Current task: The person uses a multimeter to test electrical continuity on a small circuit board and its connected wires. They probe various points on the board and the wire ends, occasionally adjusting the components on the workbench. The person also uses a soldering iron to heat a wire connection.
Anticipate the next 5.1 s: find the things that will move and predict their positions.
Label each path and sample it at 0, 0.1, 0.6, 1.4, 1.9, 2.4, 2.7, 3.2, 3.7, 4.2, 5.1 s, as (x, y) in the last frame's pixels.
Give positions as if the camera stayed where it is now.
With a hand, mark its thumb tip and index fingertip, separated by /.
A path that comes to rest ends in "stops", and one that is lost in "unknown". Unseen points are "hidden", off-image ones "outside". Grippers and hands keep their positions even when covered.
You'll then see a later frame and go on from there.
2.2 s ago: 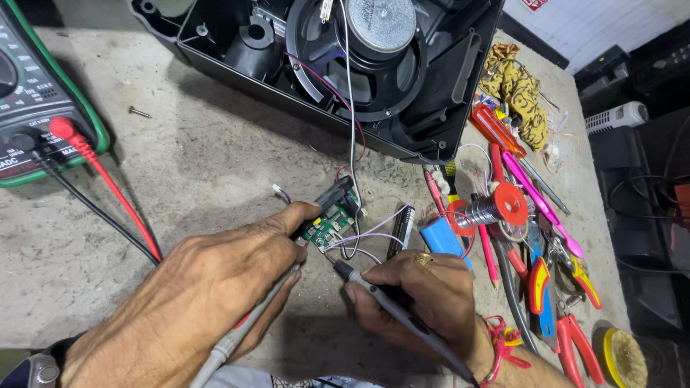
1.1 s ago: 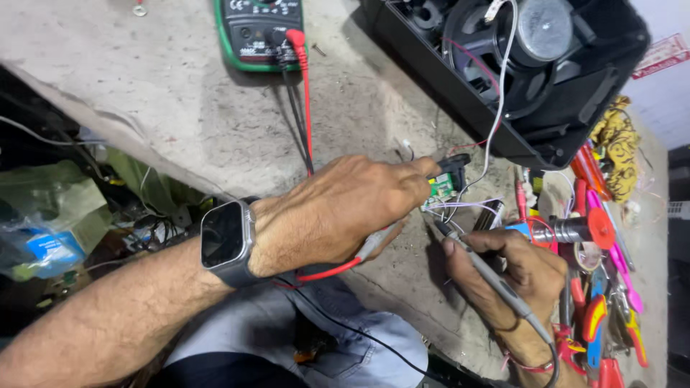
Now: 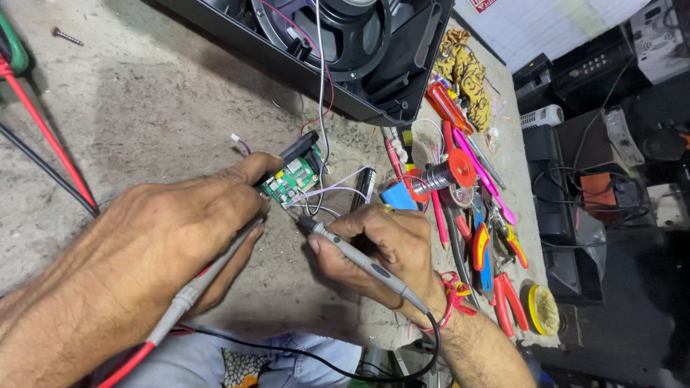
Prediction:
grey multimeter probe with black lead: (364, 262) (364, 261) (433, 253) (402, 315) (399, 322) (389, 332) (415, 346) outside outside (333, 384) (315, 314)
grey multimeter probe with red lead: (205, 280) (207, 279) (194, 269) (198, 264) (192, 260) (194, 267) (189, 281) (223, 334) (254, 381) outside (428, 335)
left hand: (248, 240)/(241, 224) (244, 240)/(241, 222) (251, 218)/(262, 190) (245, 227)/(260, 193) (247, 226)/(256, 199) (247, 235)/(259, 196) (246, 245)/(247, 212) outside (277, 380)/(274, 387) (230, 381)/(221, 366) (301, 265)/(340, 244)
right hand: (316, 240)/(342, 232) (316, 240)/(341, 233) (400, 236)/(405, 220) (356, 294)/(361, 278) (353, 304)/(358, 287) (347, 311)/(352, 296) (365, 319)/(374, 301) outside outside/(315, 387) outside/(325, 376) (388, 311)/(398, 299)

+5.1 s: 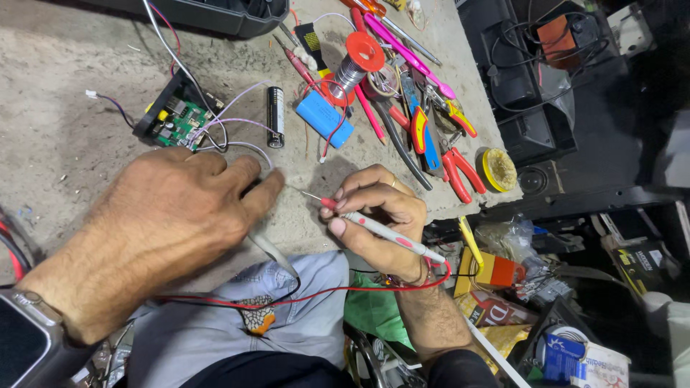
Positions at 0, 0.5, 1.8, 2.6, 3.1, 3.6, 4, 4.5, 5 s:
grey multimeter probe with black lead: (270, 250) (270, 266) (310, 242) (309, 262) (304, 281) (305, 302) stops
grey multimeter probe with red lead: (379, 230) (352, 255) (291, 241) hidden hidden hidden hidden hidden hidden
thin lilac wire with a free end: (262, 153) (229, 175) (275, 195) (252, 203) (237, 191) (240, 192) (235, 186) (242, 187) (243, 188)
left hand: (238, 212)/(269, 180) (228, 247)/(236, 210) (303, 202)/(295, 192) (292, 202)/(279, 197) (291, 209)/(276, 199) (286, 217)/(275, 217) (284, 221)/(278, 217) (284, 215)/(275, 217) (286, 215)/(274, 214)
right hand: (337, 223)/(341, 208) (322, 239)/(333, 211) (277, 293)/(280, 245) (260, 324)/(263, 259) (244, 294)/(256, 255) (247, 288)/(267, 259) (244, 291)/(266, 257) (268, 279)/(265, 256) (407, 274)/(402, 253)

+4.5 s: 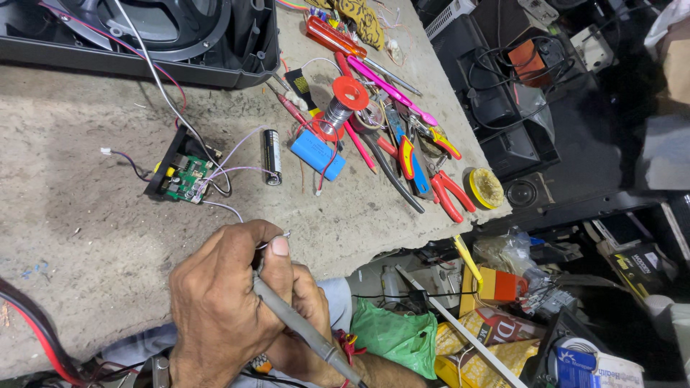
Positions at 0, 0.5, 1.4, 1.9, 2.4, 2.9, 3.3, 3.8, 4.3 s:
yellow-handled soldering iron: (468, 261) (468, 261) (536, 299) (422, 295) (408, 302) (407, 295) (396, 301) (465, 288) (494, 299)
right hand: (269, 303)/(264, 280) (406, 288)/(399, 268) (561, 325)/(543, 307) (452, 314)/(454, 288) (430, 320)/(443, 291) (438, 309)/(439, 284) (414, 317)/(427, 291) (498, 302)/(487, 286) (520, 303)/(512, 301)

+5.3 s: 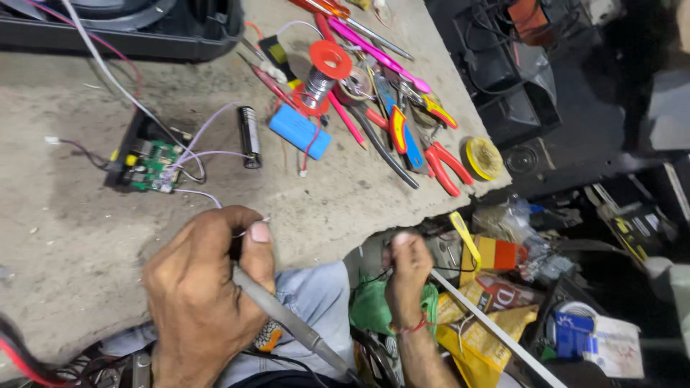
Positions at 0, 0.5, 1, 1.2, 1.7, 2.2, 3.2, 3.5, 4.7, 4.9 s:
grey multimeter probe with black lead: (282, 316) (260, 314) (207, 359) (123, 377) outside (86, 324) (116, 277) (122, 280) (190, 296) (186, 236)
grey multimeter probe with red lead: hidden hidden (306, 278) (353, 249) (289, 204) (283, 208) (268, 205) (267, 204) (257, 206) (260, 215)
thin lilac wire with a free end: (217, 202) (206, 207) (245, 204) (236, 186) (166, 177) (196, 189) (185, 187) (185, 186) (175, 190) (172, 190)
left hand: (257, 227)/(245, 226) (244, 235)/(236, 231) (216, 264)/(184, 223) (165, 291)/(75, 274) (167, 305)/(82, 255) (150, 282)/(106, 241) (172, 234)/(112, 225) (176, 238)/(121, 230) (157, 240)/(147, 219) (143, 222)/(130, 194)
right hand: (400, 236)/(394, 242) (245, 325)/(253, 319) (283, 315)/(298, 309) (338, 266)/(357, 254) (277, 216)/(266, 186) (273, 220)/(259, 196) (263, 204)/(242, 198) (255, 205)/(237, 196) (254, 204)/(229, 200) (251, 209)/(234, 202)

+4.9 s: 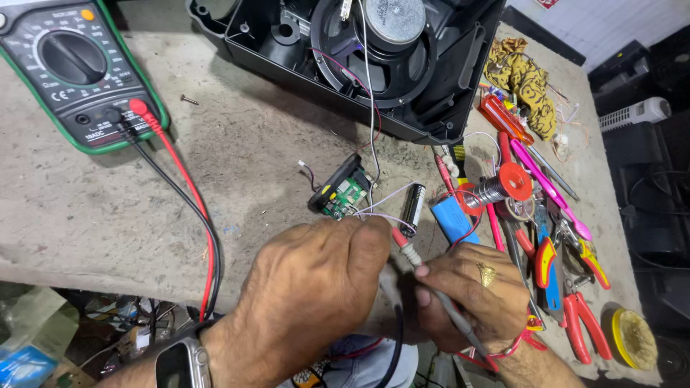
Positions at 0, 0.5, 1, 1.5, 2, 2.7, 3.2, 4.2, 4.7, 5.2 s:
grey multimeter probe with black lead: (388, 283) (338, 284) (309, 288) (345, 215) (350, 165) (389, 132) (362, 136) (372, 159) (381, 165) (380, 164)
grey multimeter probe with red lead: (437, 291) (451, 289) (441, 263) (451, 265) (449, 269) (453, 286) (457, 254) (434, 232) (438, 222) (450, 190)
thin lilac wire with a free end: (381, 237) (380, 239) (396, 230) (391, 224) (381, 226) (386, 232) (389, 214) (368, 229) (370, 232) (382, 215)
left hand: (362, 255)/(368, 234) (341, 264)/(351, 236) (365, 265)/(353, 244) (372, 216)/(377, 187) (352, 189)/(349, 180) (383, 169)/(380, 139) (361, 179)/(356, 152) (345, 190)/(342, 175) (339, 197)/(335, 184) (347, 196)/(348, 173)
right hand: (425, 279)/(426, 272) (431, 282)/(446, 268) (422, 253)/(437, 235) (429, 248)/(444, 239) (435, 255)/(439, 233) (420, 249)/(443, 246) (424, 231)/(448, 213) (392, 227)/(392, 209) (392, 236)/(392, 210) (409, 198)/(409, 193)

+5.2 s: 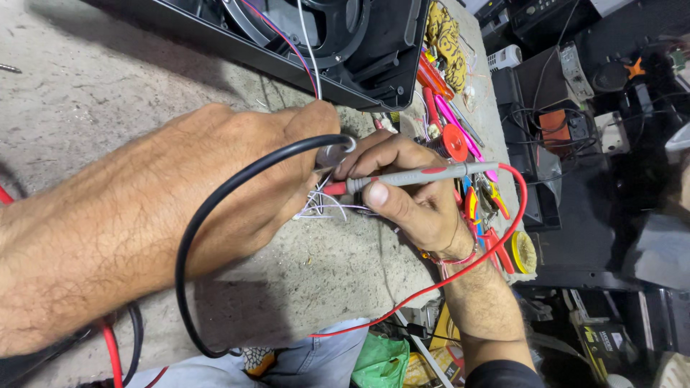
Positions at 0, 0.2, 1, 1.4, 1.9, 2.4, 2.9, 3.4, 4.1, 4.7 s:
grey multimeter probe with black lead: (332, 154) (329, 152) (317, 147) (314, 150) (318, 149) (305, 149) (328, 135) (327, 141) (318, 143) (318, 139)
grey multimeter probe with red lead: (410, 177) (404, 173) (372, 159) (371, 162) (376, 164) (374, 168) (382, 170) stops
thin lilac wire with a free end: (339, 211) (334, 214) (322, 211) (321, 213) (325, 212) (320, 215) (317, 211) (320, 212) (324, 214) (327, 212)
left hand: (296, 196)/(294, 168) (296, 195)/(293, 171) (296, 191)/(299, 168) (288, 194)/(291, 169) (278, 195)/(284, 170) (298, 187)/(306, 159) (289, 185)/(313, 147) (302, 185)/(327, 149) (308, 188)/(296, 165) (319, 188)/(312, 169)
right hand: (369, 190)/(363, 181) (359, 190)/(378, 160) (331, 183)/(345, 167) (328, 189)/(343, 171) (331, 189)/(350, 169) (328, 195)/(346, 174) (325, 193)/(345, 176) (328, 191)/(343, 178) stops

